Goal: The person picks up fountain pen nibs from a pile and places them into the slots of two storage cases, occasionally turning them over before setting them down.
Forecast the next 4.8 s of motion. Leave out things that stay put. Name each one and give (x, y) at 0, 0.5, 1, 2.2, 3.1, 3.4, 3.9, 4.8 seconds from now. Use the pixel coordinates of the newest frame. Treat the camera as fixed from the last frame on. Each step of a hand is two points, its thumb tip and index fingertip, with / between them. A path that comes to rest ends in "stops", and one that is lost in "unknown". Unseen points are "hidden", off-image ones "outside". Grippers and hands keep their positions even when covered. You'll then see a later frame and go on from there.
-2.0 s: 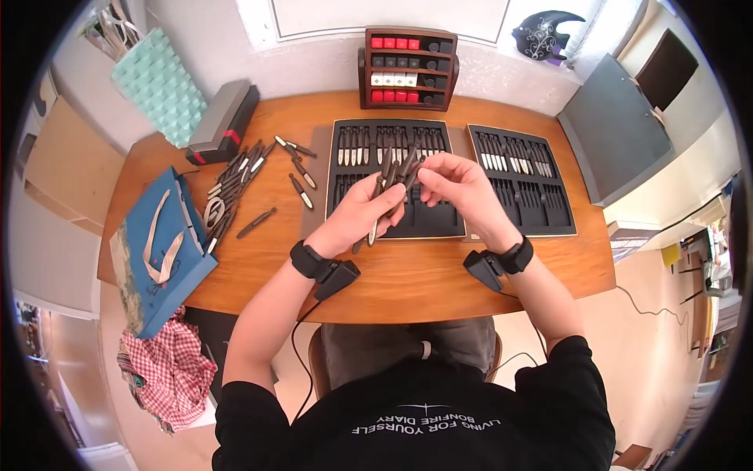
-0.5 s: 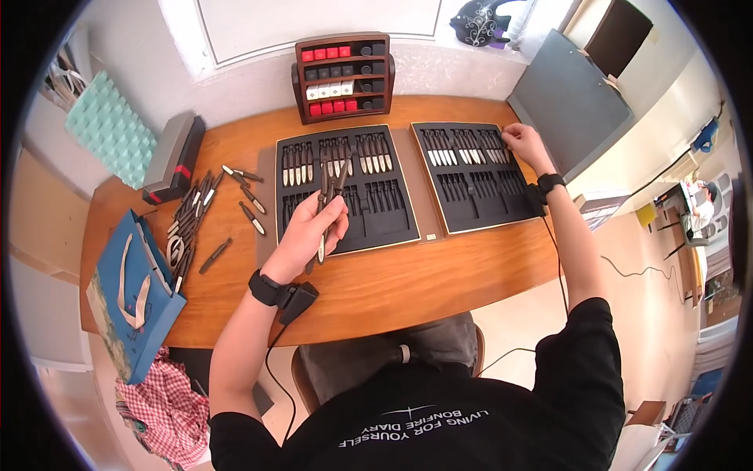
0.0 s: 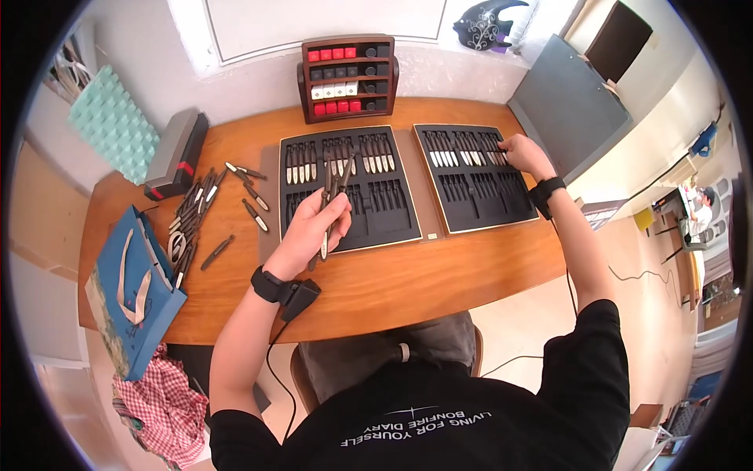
bunch of dark pen nibs: (332, 194) (342, 214) (329, 202) (232, 179) (229, 171) (235, 173) (274, 181) (256, 175)
dark pen nib with silver tip: hidden (368, 194) (429, 168) (331, 204) (289, 229) stops
dark pen nib with silver tip: hidden hidden hidden hidden hidden hidden (283, 169) (296, 213)
left hand: (343, 194)/(346, 210) (362, 215)/(357, 229) (345, 196)/(348, 213) (229, 155)/(246, 163) (226, 154)/(242, 164) (234, 156)/(248, 166) (277, 155)/(291, 169) (260, 151)/(268, 163)
right hand: (510, 153)/(501, 146) (391, 192)/(382, 187) (430, 152)/(428, 154) (327, 181)/(335, 181) (295, 230)/(288, 217) (299, 235)/(290, 218) (297, 147)/(295, 150) (294, 185)/(307, 194)

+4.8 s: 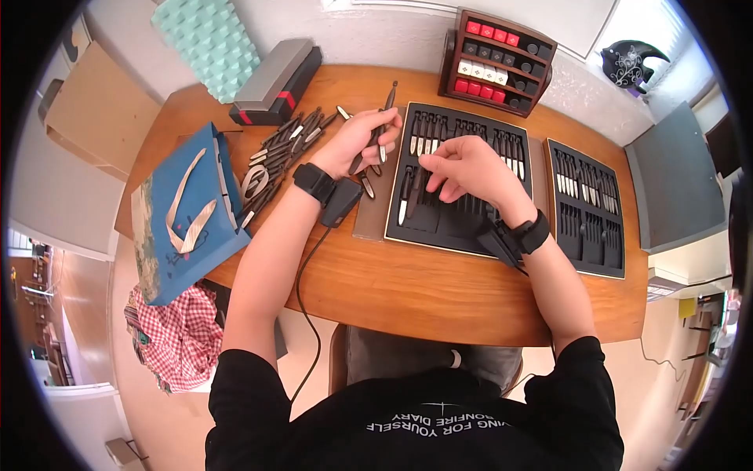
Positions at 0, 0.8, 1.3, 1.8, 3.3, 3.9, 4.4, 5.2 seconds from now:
bunch of dark pen nibs: (379, 132) (375, 132) (374, 132) (375, 132) (392, 175) (381, 161) stops
dark pen nib with silver tip: hidden hidden hidden hidden (443, 143) (429, 187) (421, 207) (421, 207)
left hand: (391, 108)/(397, 124) (390, 108)/(396, 124) (387, 107)/(394, 124) (388, 108)/(395, 124) (418, 142)/(430, 171) (399, 129)/(412, 151) stops
right hand: (425, 160)/(433, 173) (418, 203)/(432, 200) (424, 201)/(423, 187) (422, 207)/(416, 175) (464, 124)/(451, 126) (431, 188)/(422, 174) (435, 189)/(433, 176) (440, 184)/(435, 175)

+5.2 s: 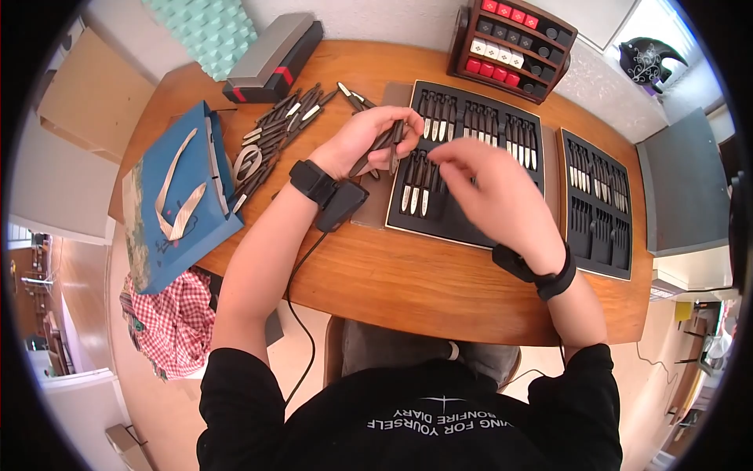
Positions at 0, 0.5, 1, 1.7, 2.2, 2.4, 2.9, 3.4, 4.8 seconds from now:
dark pen nib with silver tip: hidden (428, 173) (442, 174) (431, 199) stops
dark pen nib with silver tip: hidden hidden hidden hidden (413, 152) (436, 172) (453, 165) (446, 186) (440, 199)
left hand: (406, 109)/(420, 133) (436, 118)/(458, 128) (418, 103)/(440, 122) (419, 101)/(438, 125) (412, 88)/(445, 89) (427, 99)/(463, 105) (401, 86)/(439, 102) (401, 85)/(437, 103) (403, 90)/(435, 109)
right hand: (449, 170)/(444, 161) (441, 144)/(448, 138) (453, 156)/(450, 140) (451, 205)/(449, 206) (432, 158)/(432, 156) (434, 152)/(434, 152) (458, 144)/(459, 152) (459, 173)/(458, 157) (458, 220)/(458, 212)

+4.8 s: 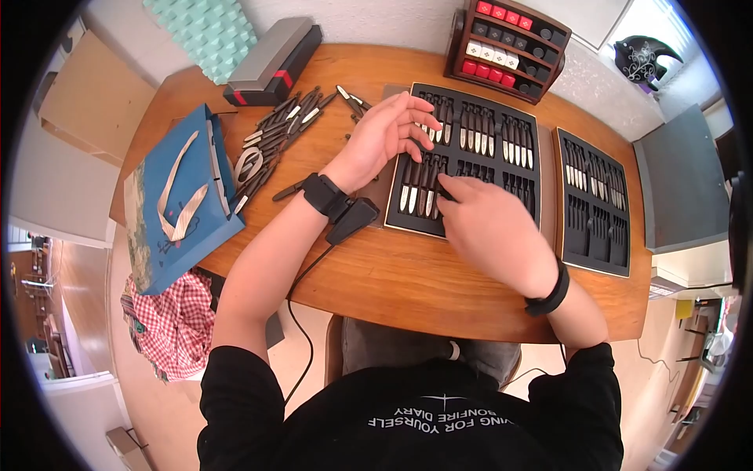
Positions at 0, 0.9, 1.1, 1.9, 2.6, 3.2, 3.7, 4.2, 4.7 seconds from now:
small bunch of dark pen nibs: hidden hidden hidden hidden hidden hidden (292, 120) (389, 150) (422, 155)
dark pen nib with silver tip: hidden hidden hidden hidden hidden hidden hidden (406, 132) (523, 121)
left hand: (400, 92)/(432, 110) (438, 257)/(440, 201) (439, 261)/(436, 199) (447, 264)/(442, 208) (398, 226)/(395, 179) (300, 146)/(288, 137) (300, 139)/(292, 131) (375, 167)/(370, 189) (425, 130)/(431, 156)
right hand: (456, 218)/(455, 210) (508, 189)/(515, 191) (514, 194)/(522, 193) (527, 187)/(530, 179) (532, 181)/(531, 166) (534, 178)/(538, 183) (529, 178)/(527, 167) (513, 163)/(504, 141) (537, 105)/(529, 117)

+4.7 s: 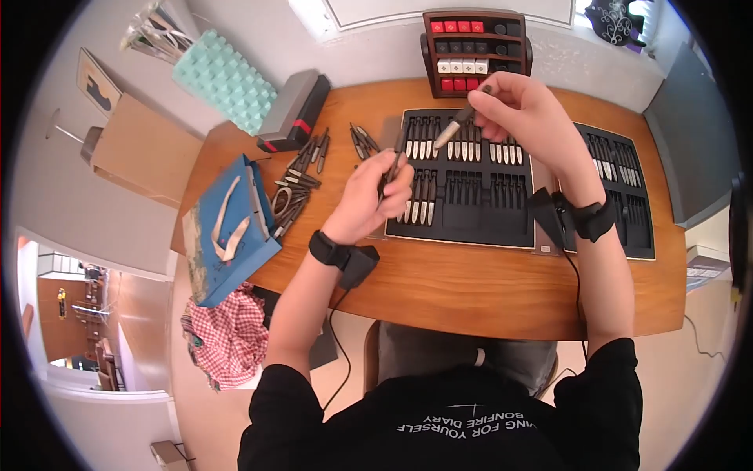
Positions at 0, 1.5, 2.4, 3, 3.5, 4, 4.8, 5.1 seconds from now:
small bunch of dark pen nibs: (392, 172) (407, 177) hidden hidden hidden hidden hidden hidden
dark pen nib with silver tip: (459, 121) (436, 207) (447, 205) stops
dark pen nib with silver tip: hidden hidden (411, 198) (419, 204) (427, 212) (454, 205) (483, 184) (469, 202)
left hand: (390, 152)/(399, 172) (402, 169)/(411, 187) (408, 167)/(411, 183) (412, 175)/(416, 184) (430, 194)/(431, 193) (410, 175)/(423, 180) stops
right hand: (469, 103)/(473, 116) (459, 208)/(450, 199) (460, 185)/(461, 178) (463, 212)/(458, 206) (466, 196)/(467, 195) (453, 197)/(443, 192) (481, 175)/(479, 173) (468, 193)/(472, 183)

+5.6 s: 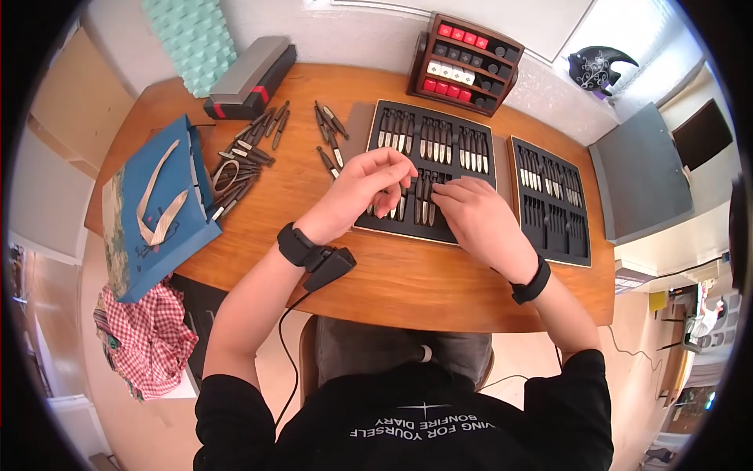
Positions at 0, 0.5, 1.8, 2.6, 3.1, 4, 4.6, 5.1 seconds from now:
handful of dark pen nibs: hidden hidden (316, 109) (384, 141) (390, 152) (390, 151) (403, 178) (390, 169)
dark pen nib with silver tip: hidden hidden hidden hidden (436, 161) (440, 206) stops
dark pen nib with silver tip: hidden hidden hidden hidden hidden hidden (428, 180) (453, 201)
left hand: (403, 162)/(411, 177) (327, 148)/(325, 150) (315, 118)/(306, 121) (383, 145)/(383, 180) (394, 162)/(387, 192) (396, 168)/(390, 194) (408, 194)/(404, 219) (400, 178)/(398, 203)
right hand: (453, 210)/(444, 200) (470, 196)/(461, 188) (491, 187)/(483, 183) (480, 173)/(468, 169) (461, 137)/(455, 144) (454, 214)/(447, 200) (443, 179)/(433, 176) (457, 177)/(466, 186)

